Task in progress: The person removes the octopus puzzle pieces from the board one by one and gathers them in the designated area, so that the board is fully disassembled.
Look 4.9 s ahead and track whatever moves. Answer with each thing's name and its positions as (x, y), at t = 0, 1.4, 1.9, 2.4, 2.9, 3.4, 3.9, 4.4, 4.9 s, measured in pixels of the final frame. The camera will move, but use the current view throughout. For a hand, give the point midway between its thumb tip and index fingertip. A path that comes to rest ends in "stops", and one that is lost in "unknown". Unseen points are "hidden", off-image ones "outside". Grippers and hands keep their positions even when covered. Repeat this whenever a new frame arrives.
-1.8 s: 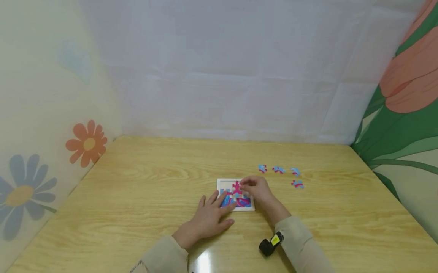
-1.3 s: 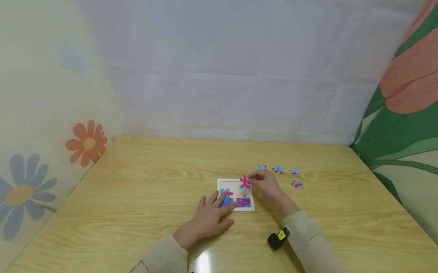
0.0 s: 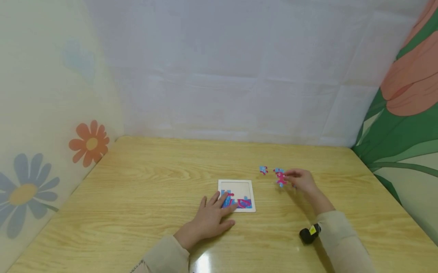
right hand: (269, 175) (271, 178) (270, 178) (270, 178) (272, 177) (271, 175) (259, 173) (244, 176) (225, 182)

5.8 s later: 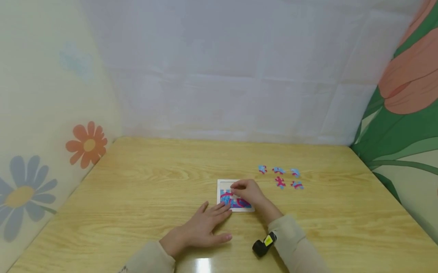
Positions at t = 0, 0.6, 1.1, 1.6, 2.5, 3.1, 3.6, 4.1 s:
blue puzzle piece with pink arc: (226, 194) (226, 194) (226, 193) (226, 193) (227, 191) (234, 185) (250, 180) (259, 177)
right hand: (217, 187) (215, 190) (215, 189) (215, 189) (216, 187) (223, 181) (239, 176) (248, 174)

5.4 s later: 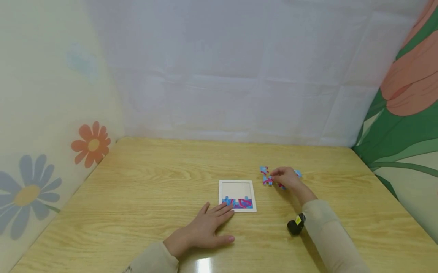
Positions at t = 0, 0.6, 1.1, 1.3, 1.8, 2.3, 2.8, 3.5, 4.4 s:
right hand: (256, 176) (256, 176) (256, 175) (256, 175) (259, 175) (258, 176) (245, 187) (236, 198) (236, 200)

